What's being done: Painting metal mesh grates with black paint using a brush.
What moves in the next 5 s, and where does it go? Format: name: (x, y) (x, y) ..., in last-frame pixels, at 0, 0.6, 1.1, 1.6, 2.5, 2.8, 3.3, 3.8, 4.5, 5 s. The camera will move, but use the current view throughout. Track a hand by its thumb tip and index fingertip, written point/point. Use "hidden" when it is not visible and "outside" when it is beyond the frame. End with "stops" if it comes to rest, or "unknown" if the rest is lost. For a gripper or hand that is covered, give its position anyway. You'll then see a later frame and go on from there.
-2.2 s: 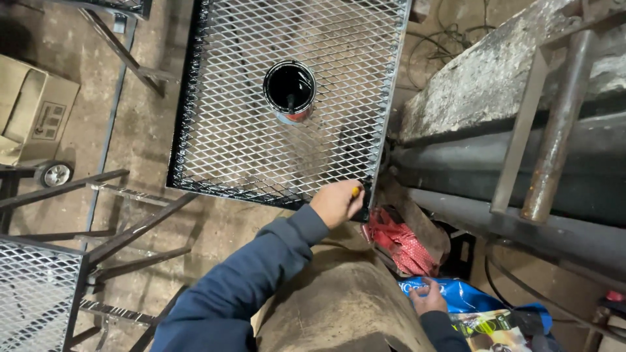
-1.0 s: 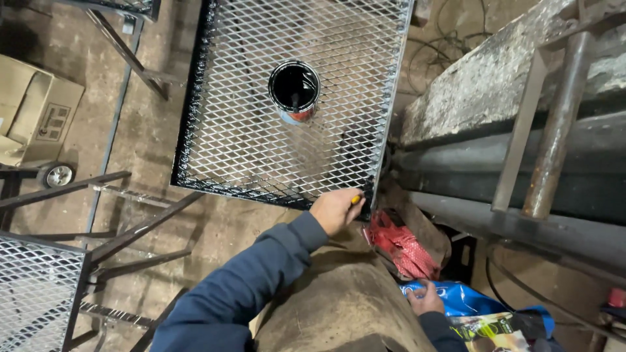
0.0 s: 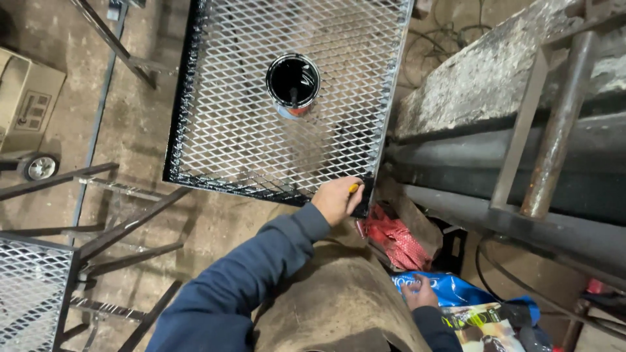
yellow-handled paintbrush: (357, 187) (359, 194) (346, 196) (343, 211) (343, 187) (344, 193) (357, 193) (344, 173) (271, 55) (273, 55)
left hand: (362, 190)/(361, 187) (362, 203)/(356, 202) (345, 203)/(348, 192) (340, 220)/(344, 209) (346, 184)/(345, 186) (348, 192)/(347, 193) (351, 212)/(353, 209) (348, 180)/(352, 168) (280, 58)/(272, 46) (279, 57)/(272, 49)
right hand: (403, 286)/(419, 276) (401, 281)/(415, 272) (399, 282)/(413, 273) (396, 281)/(409, 272) (397, 282)/(407, 273) (398, 281)/(408, 272) (398, 276)/(409, 269) (394, 276)/(405, 268) (376, 264)/(385, 260) (374, 260)/(384, 256)

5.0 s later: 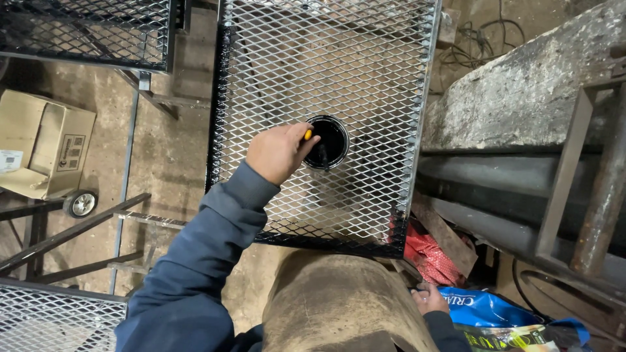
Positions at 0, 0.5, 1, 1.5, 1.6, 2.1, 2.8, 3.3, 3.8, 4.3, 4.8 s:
yellow-handled paintbrush: (310, 137) (310, 138) (311, 139) (263, 169) (287, 195) (390, 227) (403, 211) (405, 206) (402, 205) (393, 229) (397, 208)
left hand: (317, 138)/(309, 130) (317, 139)/(309, 131) (317, 141)/(309, 131) (212, 164)/(234, 166) (240, 192)/(264, 191) (384, 229)/(385, 222) (407, 215)/(406, 209) (411, 209)/(409, 202) (406, 206)/(405, 201) (398, 230)/(397, 226) (405, 211)/(403, 205)
right hand: (412, 290)/(421, 285) (413, 291)/(421, 286) (408, 295)/(417, 290) (413, 287)/(421, 282) (416, 286)/(424, 282) (435, 304)/(444, 298) (445, 307)/(454, 300) (444, 303)/(452, 297) (442, 302)/(449, 295) (440, 299)/(447, 293) (437, 300)/(446, 293)

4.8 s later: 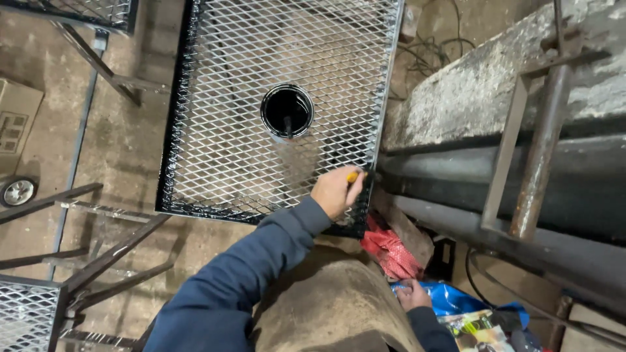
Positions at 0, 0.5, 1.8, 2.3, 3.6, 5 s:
yellow-handled paintbrush: (356, 176) (355, 182) (359, 200) (371, 162) (339, 194) (346, 179)
left hand: (363, 178)/(361, 173) (361, 181)/(355, 180) (353, 222)/(357, 211) (373, 168)/(371, 160) (340, 197)/(343, 186) (351, 185)/(345, 188)

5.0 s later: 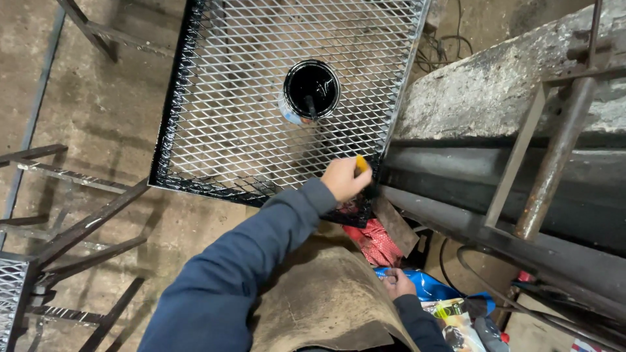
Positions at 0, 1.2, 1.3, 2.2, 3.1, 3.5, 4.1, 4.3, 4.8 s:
yellow-handled paintbrush: (365, 169) (356, 145) (337, 107) (308, 69) (265, 87) (381, 145) (396, 134) (399, 130) (406, 116)
left hand: (371, 176)/(363, 179) (354, 158)/(356, 145) (337, 117)/(335, 106) (317, 75)/(304, 68) (233, 82)/(236, 86) (377, 149)/(377, 141) (400, 136)/(400, 130) (404, 133)/(403, 127) (415, 116)/(405, 115)
right hand: (382, 278)/(388, 272) (372, 268)/(379, 265) (372, 268)/(378, 264) (368, 266)/(376, 262) (377, 261)/(383, 257) (381, 269)/(387, 264) (385, 276)/(391, 272) stops

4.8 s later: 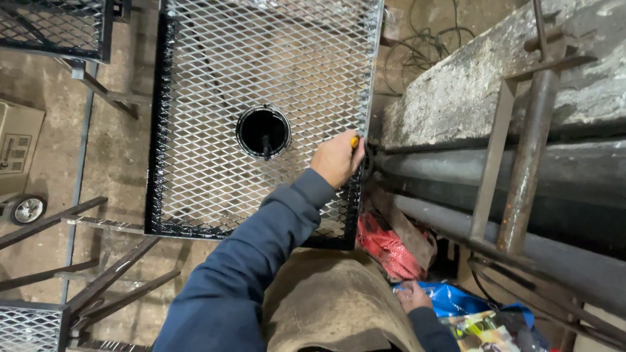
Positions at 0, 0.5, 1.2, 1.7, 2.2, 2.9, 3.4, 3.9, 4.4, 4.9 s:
yellow-handled paintbrush: (356, 143) (356, 148) (343, 162) (341, 183) (336, 167) (331, 169) (331, 156) (329, 169) (329, 181) (323, 187)
left hand: (364, 142)/(356, 141) (364, 148)/(356, 146) (349, 164)/(345, 161) (347, 184)/(343, 180) (338, 174)/(339, 167) (336, 168)/(335, 162) (335, 159)/(331, 152) (331, 169)/(333, 163) (327, 186)/(329, 174) (322, 196)/(325, 183)

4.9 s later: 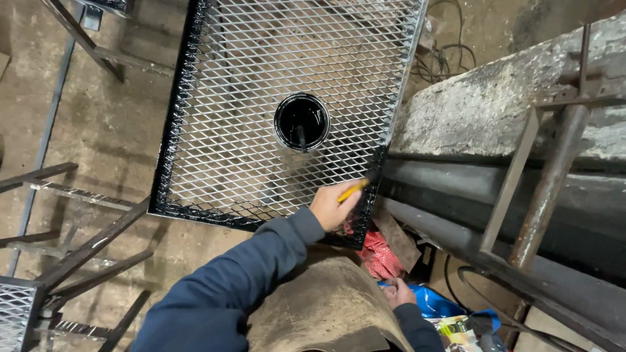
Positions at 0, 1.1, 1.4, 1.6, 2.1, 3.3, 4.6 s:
yellow-handled paintbrush: (359, 187) (369, 165) (372, 183) (377, 186) (375, 213) (297, 110) (261, 128)
left hand: (358, 196)/(360, 184) (373, 170)/(372, 165) (364, 206)/(371, 195) (378, 197)/(370, 195) (378, 217)/(373, 210) (306, 113)/(290, 109) (211, 124)/(230, 125)

